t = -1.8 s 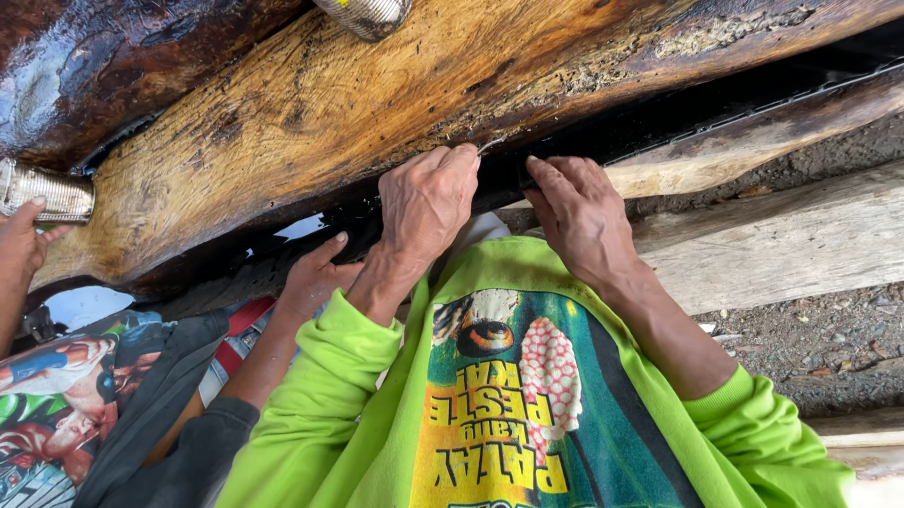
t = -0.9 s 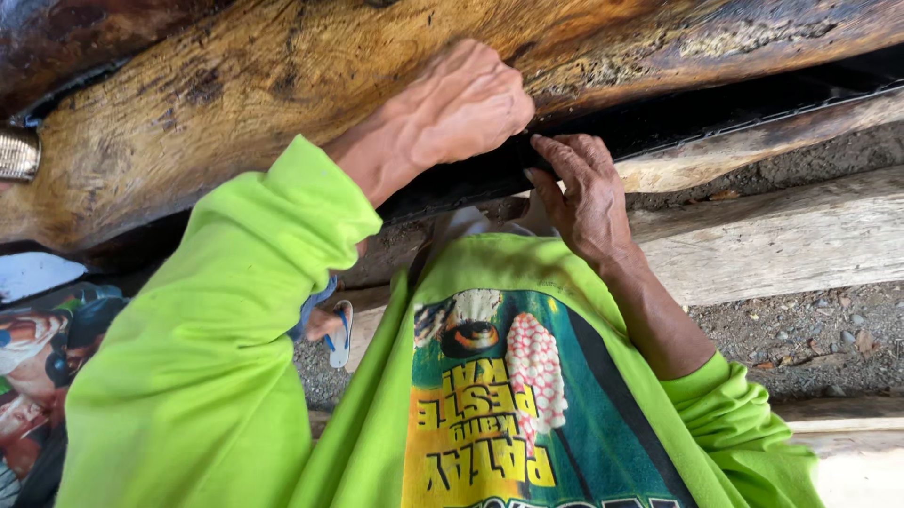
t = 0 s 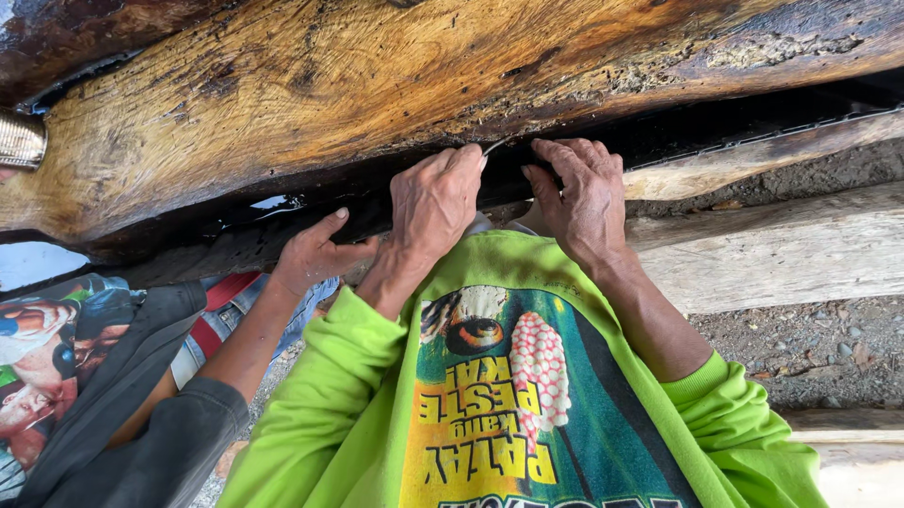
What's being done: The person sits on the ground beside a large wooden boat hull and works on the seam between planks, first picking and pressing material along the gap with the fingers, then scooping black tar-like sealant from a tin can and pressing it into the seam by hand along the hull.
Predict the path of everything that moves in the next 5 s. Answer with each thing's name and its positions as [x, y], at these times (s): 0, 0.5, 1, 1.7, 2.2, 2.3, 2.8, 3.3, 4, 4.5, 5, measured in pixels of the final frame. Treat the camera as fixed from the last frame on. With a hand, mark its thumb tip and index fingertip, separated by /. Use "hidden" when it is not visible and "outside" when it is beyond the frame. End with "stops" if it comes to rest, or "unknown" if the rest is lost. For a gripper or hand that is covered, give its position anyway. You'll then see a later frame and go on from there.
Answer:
tin can with blue interior: outside outside outside outside outside outside [283, 50] outside hidden outside hidden
thin bent metal pick: [497, 144] [502, 143] [556, 146] [730, 214] [789, 209] [799, 208] hidden hidden outside outside hidden
left hand: [481, 163]/[472, 167] [494, 162]/[487, 168] outside [501, 71]/[490, 44] [545, 53]/[531, 40] [529, 59]/[514, 42] [336, 122]/[291, 91] outside unknown
right hand: [529, 172]/[537, 146] [523, 159]/[532, 144] [608, 108]/[597, 132] [788, 185]/[772, 193] [852, 224]/[829, 224] [843, 209]/[820, 211] [849, 95]/[817, 113] outside outside outside unknown

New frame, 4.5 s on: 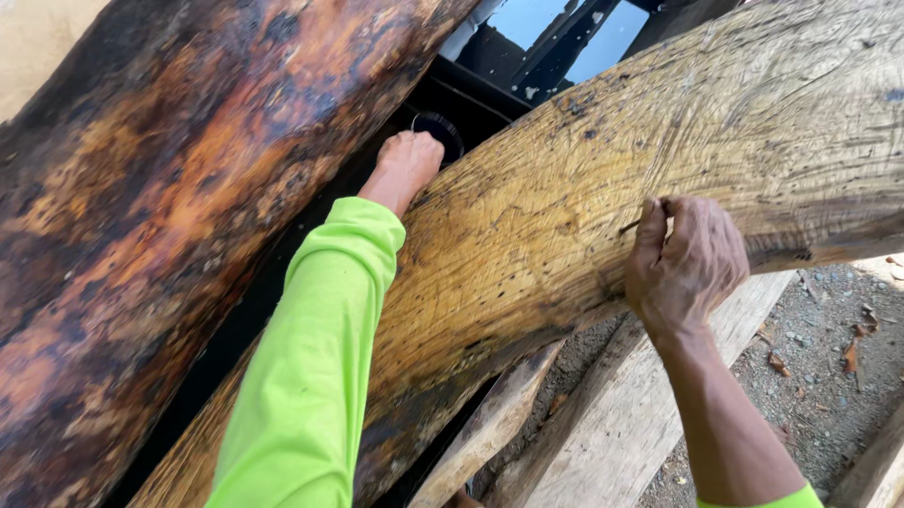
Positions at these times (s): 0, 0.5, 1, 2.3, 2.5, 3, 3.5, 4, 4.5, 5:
tin can with blue interior: [436, 137] hidden hidden outside outside outside outside outside outside outside
thin bent metal pick: [630, 226] [641, 199] [641, 203] hidden hidden outside hidden hidden hidden hidden
left hand: [433, 149]/[429, 152] [426, 162]/[424, 169] [417, 156]/[415, 161] outside outside outside outside outside outside outside
right hand: [647, 200]/[663, 223] [653, 183]/[665, 189] [655, 188]/[666, 195] unknown

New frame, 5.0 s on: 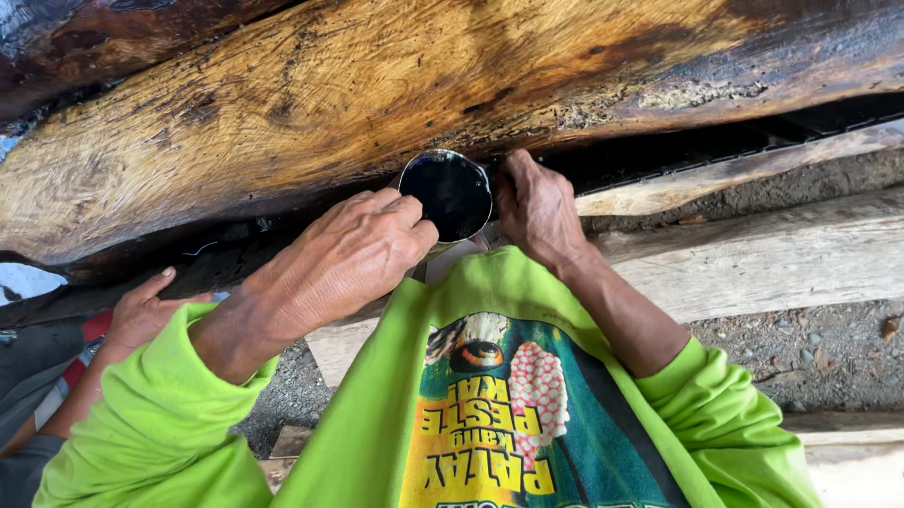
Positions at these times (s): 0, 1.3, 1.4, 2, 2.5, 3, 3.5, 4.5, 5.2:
tin can with blue interior: [446, 198] [432, 198] [435, 198] [433, 200] [503, 187] [538, 160] [512, 172] [539, 166] [571, 153]
left hand: [404, 253]/[405, 249] [400, 252]/[399, 245] [403, 252]/[401, 246] [404, 255]/[400, 251] [469, 239]/[464, 231] [499, 211]/[493, 209] [474, 227]/[471, 225] [502, 221]/[494, 217] [541, 198]/[531, 193]
right hand: [504, 181]/[511, 175] [518, 162]/[530, 168] [509, 166]/[518, 165] [550, 144]/[558, 153] [578, 135]/[589, 151] [584, 146]/[596, 156] [599, 136]/[607, 147] [610, 131]/[617, 142] [604, 128]/[613, 146]

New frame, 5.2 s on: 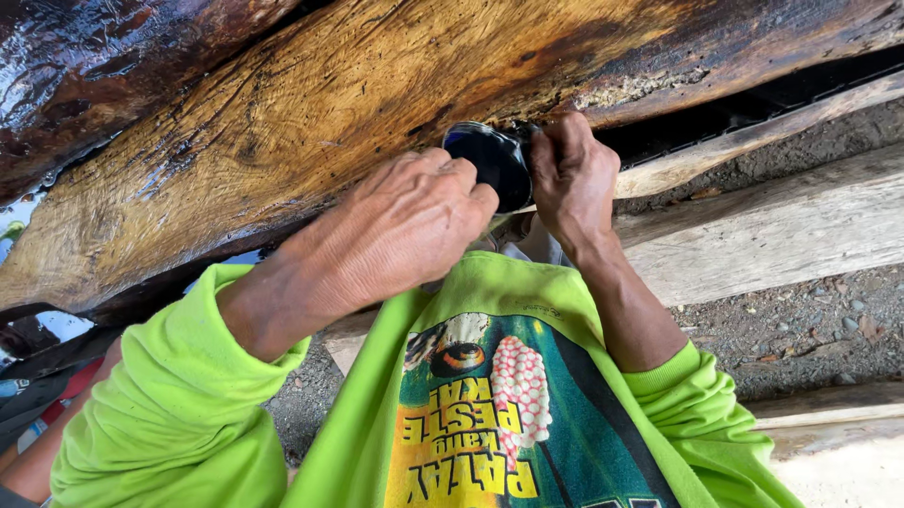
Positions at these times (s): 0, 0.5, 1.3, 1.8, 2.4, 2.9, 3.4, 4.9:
tin can with blue interior: [489, 169] [452, 188] [480, 180] [480, 174] [495, 175] [498, 174] [502, 180] [501, 202]
left hand: [464, 217]/[457, 212] [416, 241]/[420, 238] [453, 229]/[445, 229] [451, 222]/[444, 223] [464, 215]/[461, 214] [471, 214]/[467, 212] [474, 221]/[468, 217] [481, 227]/[468, 222]
right hand: [543, 131]/[554, 148] [534, 137]/[545, 154] [579, 123]/[591, 144] [564, 128]/[574, 144] [560, 151]/[568, 159] [560, 132]/[569, 142] [558, 144]/[556, 153] [555, 134]/[565, 152]

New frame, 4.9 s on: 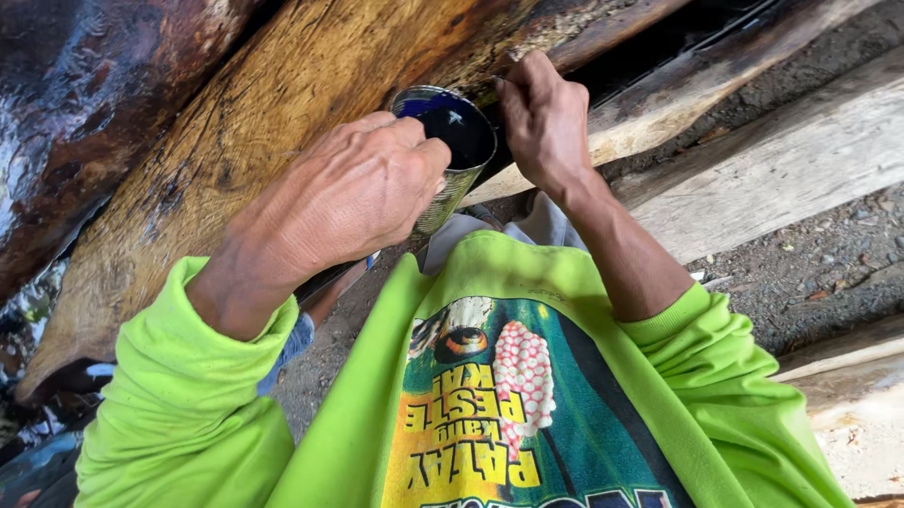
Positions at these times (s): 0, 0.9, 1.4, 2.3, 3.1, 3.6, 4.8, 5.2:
tin can with blue interior: [445, 150] [430, 148] [405, 159] [418, 155] [415, 167] [443, 140] [414, 145] [400, 146]
thin bent metal pick: hidden hidden hidden hidden [506, 110] [483, 103] hidden hidden
left hand: [430, 180]/[417, 178] [413, 187]/[405, 184] [391, 202]/[378, 198] [405, 188]/[386, 187] [395, 215]/[389, 215] [420, 179]/[417, 173] [393, 182]/[391, 179] [382, 189]/[378, 186]
right hand: [505, 81]/[519, 97] [498, 89]/[488, 120] [499, 91]/[493, 113] [488, 112]/[503, 110] [515, 109]/[503, 106] [493, 97]/[500, 115] [495, 135]/[479, 83] [485, 139]/[478, 93]

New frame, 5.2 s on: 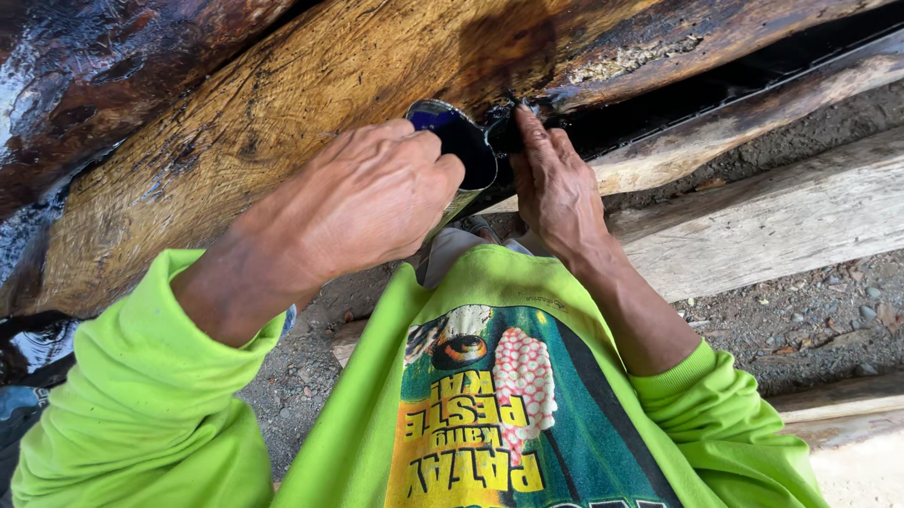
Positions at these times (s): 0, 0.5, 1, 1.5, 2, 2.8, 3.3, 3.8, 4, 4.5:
tin can with blue interior: [455, 154] [437, 162] [445, 165] [454, 165] [455, 166] [416, 129] [450, 85] [471, 93] [465, 95] [444, 81]
thin bent metal pick: hidden hidden [541, 127] [546, 118] [547, 108] hidden hidden hidden hidden hidden
left hand: [429, 192]/[426, 189] [414, 208]/[409, 204] [420, 209]/[413, 208] [425, 209]/[422, 207] [431, 208]/[421, 206] [405, 177]/[390, 174] [446, 138]/[433, 130] [466, 133]/[448, 125] [457, 135]/[439, 122] [437, 127]/[414, 124]
right hand: [522, 159]/[523, 114] [531, 159]/[535, 100] [543, 145]/[544, 126] [540, 133]/[548, 140] [552, 127]/[549, 143] [629, 61]/[636, 70] [617, 52]/[638, 65] [614, 63]/[626, 63] [618, 68]/[630, 51] [644, 44]/[656, 65]

